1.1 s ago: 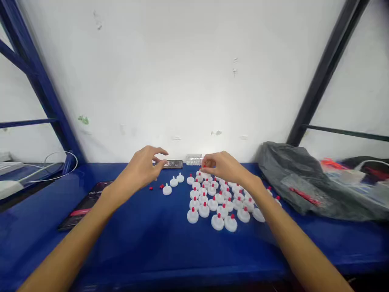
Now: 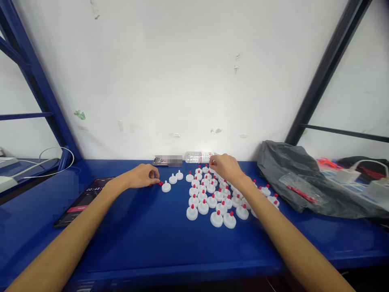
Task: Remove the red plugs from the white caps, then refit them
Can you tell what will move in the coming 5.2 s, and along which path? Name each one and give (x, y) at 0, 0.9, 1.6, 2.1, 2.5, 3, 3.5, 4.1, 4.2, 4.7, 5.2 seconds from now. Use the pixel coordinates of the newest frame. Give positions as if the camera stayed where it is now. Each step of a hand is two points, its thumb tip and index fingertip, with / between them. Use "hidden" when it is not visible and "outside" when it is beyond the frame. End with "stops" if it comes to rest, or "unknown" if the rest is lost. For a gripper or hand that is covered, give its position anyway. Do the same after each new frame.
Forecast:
white spouted cap: (166, 187) (166, 187) (166, 187) (166, 187) (166, 187) (166, 187) (170, 185) (182, 174) (183, 174) (183, 174) (182, 170)
small red plug: (160, 183) (161, 183) (161, 181) (162, 178) (163, 175) (163, 171) (171, 177) (178, 165) (178, 166) (181, 167) hidden
left hand: (160, 182)/(158, 180) (163, 185)/(162, 182) (165, 185)/(164, 183) (167, 182)/(166, 180) (162, 182)/(161, 180) (166, 174)/(165, 174) (175, 179)/(172, 181) (179, 163)/(181, 165) (181, 164)/(180, 166) (181, 165)/(180, 168) (179, 170)/(185, 164)
right hand: (210, 168)/(211, 163) (211, 171)/(212, 166) (206, 171)/(207, 166) (203, 165)/(205, 160) (201, 165)/(203, 161) (200, 165)/(203, 162) (199, 161)/(199, 164) (181, 179)/(181, 172) (181, 180)/(182, 173) (181, 179)/(180, 171) (182, 176)/(178, 168)

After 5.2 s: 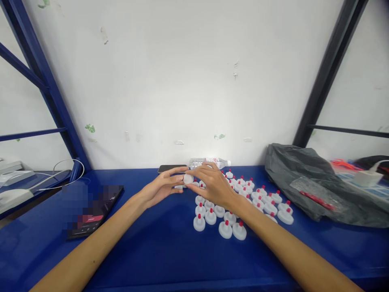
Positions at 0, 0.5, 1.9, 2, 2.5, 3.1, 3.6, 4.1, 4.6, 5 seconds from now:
white spouted cap: (188, 178) (186, 180) (238, 175) stops
white spouted cap: hidden hidden (178, 190) (177, 188) (187, 181) (194, 179) (192, 183) (189, 183) (185, 184) (184, 185)
small red plug: hidden hidden hidden hidden hidden (161, 195) (179, 182) (184, 182) stops
left hand: (185, 178)/(190, 172) (188, 185)/(194, 180) (181, 185)/(179, 184) (181, 184)/(179, 184) (185, 177)/(185, 179) (163, 193)/(162, 190) (182, 184)/(180, 185) (186, 185)/(186, 186) (183, 182)/(191, 177) (186, 184)/(192, 181)
right hand: (188, 185)/(183, 176) (186, 185)/(183, 177) (237, 168)/(238, 164) (235, 165)/(237, 161) (188, 186)/(188, 175) (192, 184)/(191, 175) (190, 189)/(188, 180) (189, 190)/(185, 181) (184, 190)/(178, 176) (184, 190)/(177, 179)

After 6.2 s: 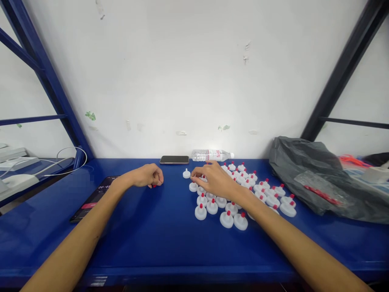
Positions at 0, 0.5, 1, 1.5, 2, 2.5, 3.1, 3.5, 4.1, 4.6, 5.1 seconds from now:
white spouted cap: (187, 174) (187, 174) (188, 174) (183, 181) (183, 181) (183, 181) (184, 182) stops
small red plug: (154, 186) (163, 181) (173, 178) (184, 174) (184, 175) (184, 175) stops
left hand: (164, 184)/(163, 183) (168, 182)/(167, 181) (190, 178)/(190, 174) (189, 176)/(188, 173) (188, 175)/(188, 172) (188, 177)/(187, 175) (188, 176)/(189, 174) (187, 177)/(188, 176) (187, 177)/(189, 176) (188, 177)/(189, 177) (190, 177)/(190, 176)

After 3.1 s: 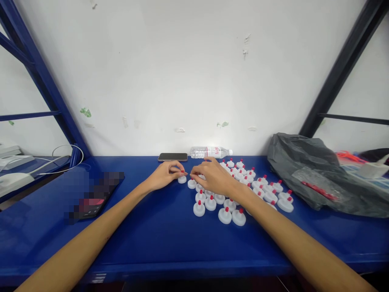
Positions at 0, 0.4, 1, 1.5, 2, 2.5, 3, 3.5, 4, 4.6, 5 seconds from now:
white spouted cap: (182, 179) (181, 180) (182, 180) (184, 180) (184, 180) (185, 178) (189, 169) (186, 168) (184, 171) (186, 169) (183, 176)
small red plug: (184, 174) (184, 174) (184, 174) (184, 175) (184, 174) (185, 172) (184, 164) hidden hidden hidden hidden
left hand: (186, 173)/(186, 171) (185, 175)/(186, 173) (185, 175)/(187, 173) (186, 174)/(187, 174) (188, 174)/(188, 174) (189, 172)/(188, 172) (185, 162)/(181, 165) (186, 170)/(195, 168) (185, 176)/(192, 170) (190, 170)/(196, 169) (189, 173)/(186, 175)
right hand: (191, 176)/(192, 180) (192, 176)/(193, 180) (193, 176)/(193, 181) (193, 175)/(194, 180) (192, 176)/(192, 180) (192, 176)/(190, 177) (188, 174)/(187, 165) (190, 171)/(181, 161) (185, 175)/(178, 165) (187, 174)/(181, 166) (190, 177)/(191, 177)

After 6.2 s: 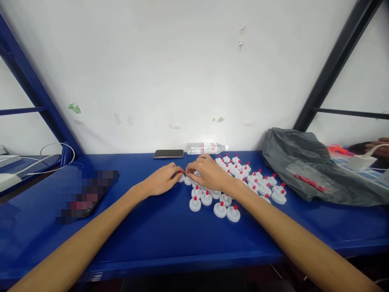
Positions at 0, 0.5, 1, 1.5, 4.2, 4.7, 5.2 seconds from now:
white spouted cap: (181, 178) (185, 172) stops
small red plug: (183, 174) (185, 170) (187, 166) stops
left hand: (184, 180)/(183, 175) (186, 172)/(177, 153) unknown
right hand: (186, 174)/(187, 176) (205, 145)/(202, 135) (216, 138)/(215, 131) (253, 128)/(241, 142) unknown

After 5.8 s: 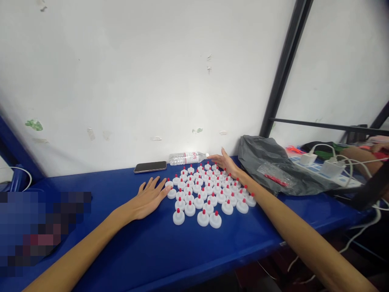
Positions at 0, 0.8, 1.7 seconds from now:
left hand: (168, 188)/(166, 179) (180, 215)/(179, 219) (171, 198)/(165, 219)
right hand: (212, 156)/(209, 156) (271, 142)/(252, 159) (167, 220)/(166, 211)

